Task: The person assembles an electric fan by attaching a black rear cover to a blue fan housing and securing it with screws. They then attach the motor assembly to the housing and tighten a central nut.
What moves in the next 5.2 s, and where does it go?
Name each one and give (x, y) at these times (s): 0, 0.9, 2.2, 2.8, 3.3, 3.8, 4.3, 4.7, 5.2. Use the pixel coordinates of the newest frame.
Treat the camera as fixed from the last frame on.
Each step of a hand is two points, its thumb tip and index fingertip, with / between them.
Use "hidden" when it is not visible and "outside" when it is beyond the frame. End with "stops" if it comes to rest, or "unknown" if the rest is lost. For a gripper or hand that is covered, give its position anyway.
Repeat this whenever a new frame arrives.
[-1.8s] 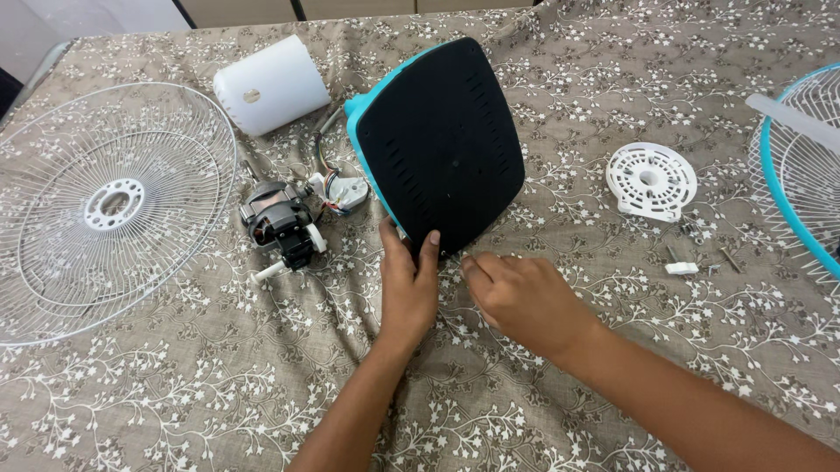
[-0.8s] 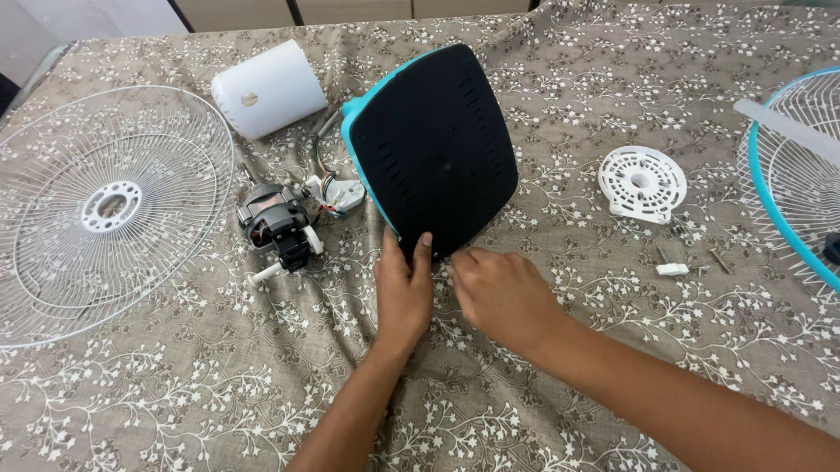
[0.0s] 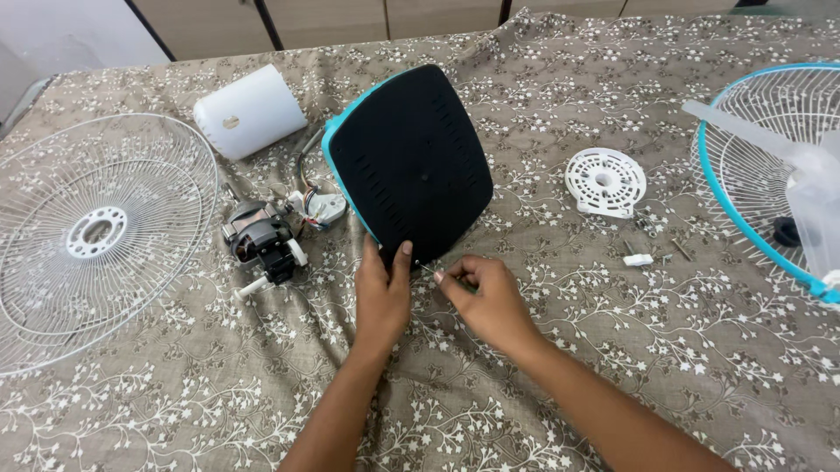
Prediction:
blue fan base with black cover: (409, 164) (391, 175) (387, 151) (374, 149) (385, 150) (397, 149) (407, 147) stops
green screwdriver: (455, 279) (529, 354) (529, 354) (529, 354) (529, 354) (529, 354) (529, 354) (548, 334) (533, 240)
small silver screw: (417, 262) (394, 273) (359, 246) (360, 255) (366, 254) (372, 252) (381, 246) stops
left hand: (406, 246)/(387, 227) (383, 235)/(340, 208) (404, 214)/(383, 199) (437, 216)/(410, 200) (443, 218)/(420, 202) (449, 221)/(427, 203) (453, 222)/(422, 204) stops
right hand: (438, 280)/(443, 290) (672, 268)/(675, 253) (485, 220)/(478, 210) (476, 224)/(474, 213) (472, 220)/(470, 213) (474, 219)/(474, 215) (498, 268)/(502, 262) (536, 332)/(540, 323) (517, 237)/(512, 225)

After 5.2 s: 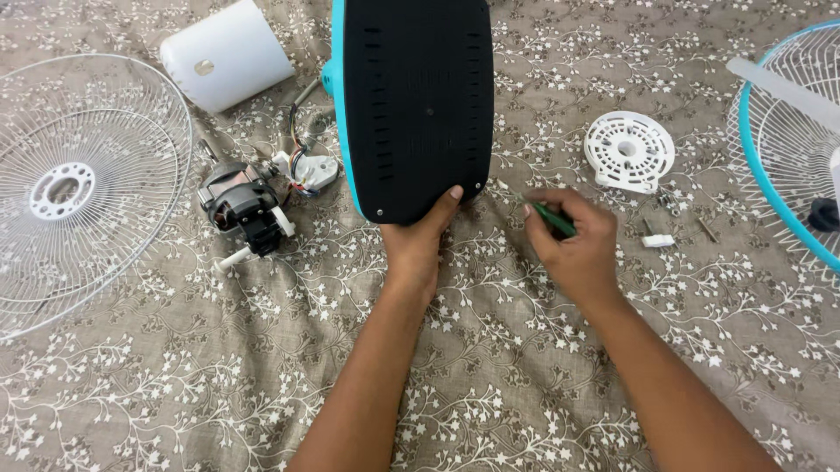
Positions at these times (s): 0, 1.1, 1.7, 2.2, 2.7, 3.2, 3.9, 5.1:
blue fan base with black cover: (412, 105) (424, 104) (425, 103) (424, 103) (426, 103) (428, 104) (432, 105) (440, 105)
green screwdriver: (545, 215) (515, 205) (512, 201) (509, 198) (500, 197) (521, 199) (524, 207) (520, 209)
small silver screw: (379, 211) (388, 210) (387, 207) (387, 207) (387, 206) (387, 208) (392, 206) (399, 202)
right hand: (528, 211)/(524, 198) (502, 218)/(516, 200) (501, 206)/(511, 195) (495, 203)/(509, 197) (510, 206)/(517, 199) (509, 196)/(510, 210) (518, 215)/(518, 201) (512, 221)/(518, 196)

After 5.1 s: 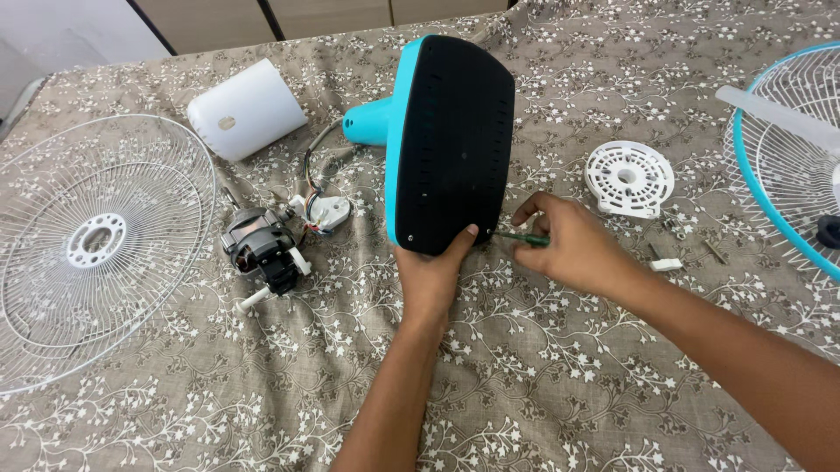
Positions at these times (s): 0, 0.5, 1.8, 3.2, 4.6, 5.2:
blue fan base with black cover: (446, 144) (443, 143) (448, 139) (450, 144) (380, 171) (392, 168)
green screwdriver: (529, 239) (522, 239) (533, 239) (514, 240) (605, 329) (605, 329)
small silver screw: (411, 237) (410, 234) (411, 227) (410, 230) (300, 155) (316, 163)
left hand: (474, 227)/(436, 205) (474, 225)/(452, 210) (474, 225)/(461, 214) (475, 228)/(460, 215) (331, 211)/(322, 207) (388, 207)/(347, 196)
right hand: (522, 251)/(526, 225) (519, 239)/(514, 247) (518, 242)/(515, 235) (510, 253)/(511, 242) (687, 273)/(681, 251) (683, 274)/(688, 262)

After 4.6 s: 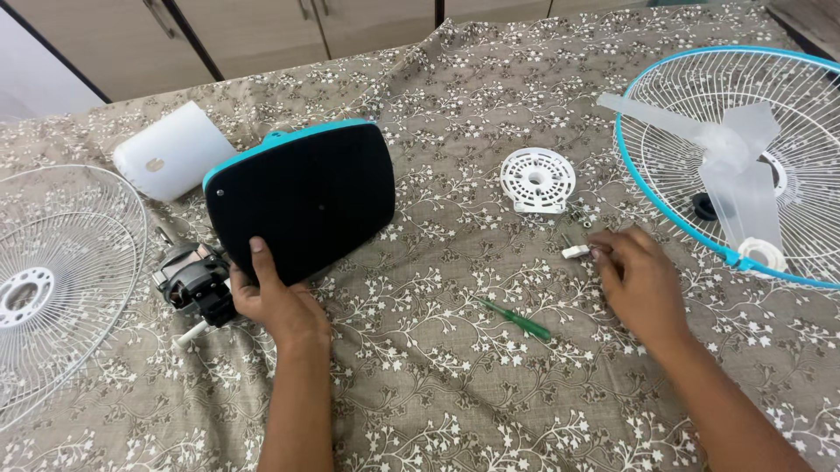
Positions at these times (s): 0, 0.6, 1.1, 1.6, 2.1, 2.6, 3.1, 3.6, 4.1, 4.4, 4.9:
blue fan base with black cover: (302, 199) (314, 195) (310, 199) (329, 191) (349, 152) (382, 163) (378, 133) (387, 130) (399, 136) stops
green screwdriver: (520, 321) (520, 321) (520, 321) (520, 321) (520, 321) (520, 321) (520, 321) (520, 321) (520, 321) (520, 321) (509, 305)
small silver screw: (219, 193) (237, 199) (303, 199) (366, 200) (428, 200) (465, 170) (462, 116) (472, 111) (480, 127) stops
small silver screw: hidden hidden hidden (316, 274) (420, 85) (428, 87) (391, 41) (395, 34) (426, 46) (432, 50) (439, 49)
small silver screw: hidden hidden hidden hidden (432, 211) (446, 192) (397, 231) stops
left hand: (255, 242)/(250, 239) (313, 232)/(275, 226) (328, 218)/(282, 188) (347, 153)/(304, 108) (310, 195)/(297, 182) (361, 223)/(329, 194) (367, 206)/(357, 193) (374, 210)/(358, 196) (384, 213)/(370, 197) (387, 213)/(369, 194) (386, 209)/(355, 188)
right hand: (593, 258)/(586, 240) (592, 259)/(596, 248) (502, 271)/(505, 270) (400, 241)/(396, 243) (435, 215)/(427, 213) (446, 196)/(444, 193) (401, 239)/(405, 236) (403, 238)/(405, 240) (401, 239)/(401, 231) (405, 239)/(407, 233) (434, 264)/(443, 243)

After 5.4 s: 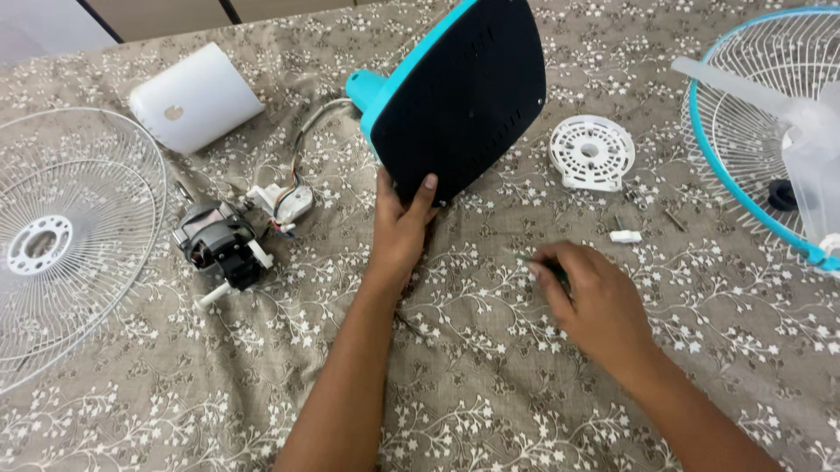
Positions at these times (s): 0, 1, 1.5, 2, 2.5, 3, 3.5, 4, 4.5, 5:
green screwdriver: (551, 267) (498, 231) (497, 229) (485, 234) (479, 232) (480, 230) (478, 230) (472, 225) (463, 220) (465, 220)
small silver screw: outside (520, 2) (521, 4) (523, 9) (521, 11) (526, 10) (527, 11) (528, 13) stops
left hand: (431, 175)/(399, 154) (435, 176)/(409, 155) (436, 175)/(409, 156) (438, 176)/(413, 158) stops
right hand: (534, 272)/(540, 265) (479, 229)/(475, 219) (478, 227)/(474, 216) (471, 232)/(478, 226) (467, 230)/(479, 224) (466, 232)/(481, 222) (464, 230)/(479, 220) (465, 230)/(481, 229) (461, 232)/(476, 229) (462, 229)/(474, 231)

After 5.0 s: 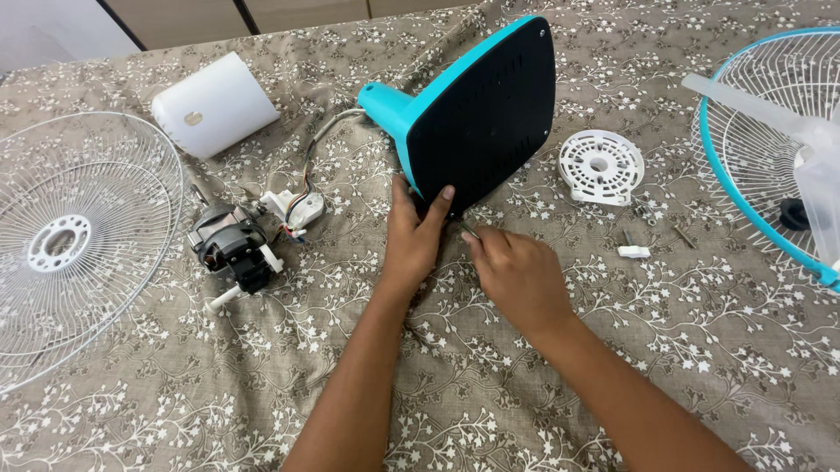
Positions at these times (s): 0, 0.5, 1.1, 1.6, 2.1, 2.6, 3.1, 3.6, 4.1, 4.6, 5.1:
green screwdriver: (471, 232) (469, 234) (468, 226) (471, 230) (488, 242) (486, 239) (490, 240) (469, 232) (474, 232) (544, 242) (612, 262)
small silver screw: (546, 131) (546, 135) (546, 134) (544, 134) (548, 137) (547, 138) (544, 138) (543, 139) (542, 138) (544, 109) (542, 140)
small silver screw: (542, 33) (542, 37) (544, 36) (545, 36) (547, 39) (547, 41) (547, 42) (546, 42) (544, 39) (515, 6) (541, 40)
right hand: (468, 241)/(480, 243) (470, 243)/(483, 242) (472, 234)/(482, 241) (476, 242)/(481, 235) (477, 244)/(479, 231) (476, 239)/(477, 233) (480, 243)/(478, 232) (472, 240)/(477, 237) (470, 233)/(465, 241) (525, 242)/(520, 236) (595, 258)/(597, 239)

